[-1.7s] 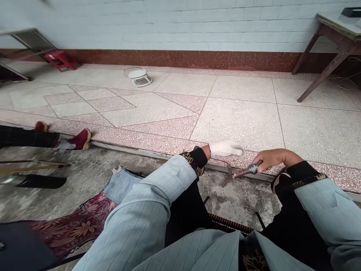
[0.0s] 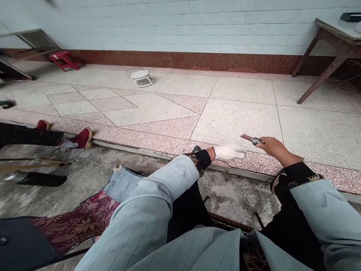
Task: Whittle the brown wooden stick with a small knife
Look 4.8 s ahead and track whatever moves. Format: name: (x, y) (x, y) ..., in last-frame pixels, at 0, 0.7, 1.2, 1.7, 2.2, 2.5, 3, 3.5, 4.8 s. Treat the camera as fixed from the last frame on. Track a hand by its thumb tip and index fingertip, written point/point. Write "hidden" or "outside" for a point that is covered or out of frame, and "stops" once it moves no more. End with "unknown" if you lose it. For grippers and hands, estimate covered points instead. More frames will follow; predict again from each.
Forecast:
brown wooden-handled tool with metal collar: (256, 141) (261, 131) (251, 166) (261, 131) (253, 146) (252, 162) (260, 133) (249, 156) (251, 164)
right hand: (255, 146)/(258, 146) (256, 134)/(260, 138) (252, 163)/(251, 160) (258, 135)/(259, 137) (254, 150)/(255, 149) (257, 167)/(252, 166) (258, 138)/(260, 139) (254, 160)/(249, 159) (255, 165)/(255, 166)

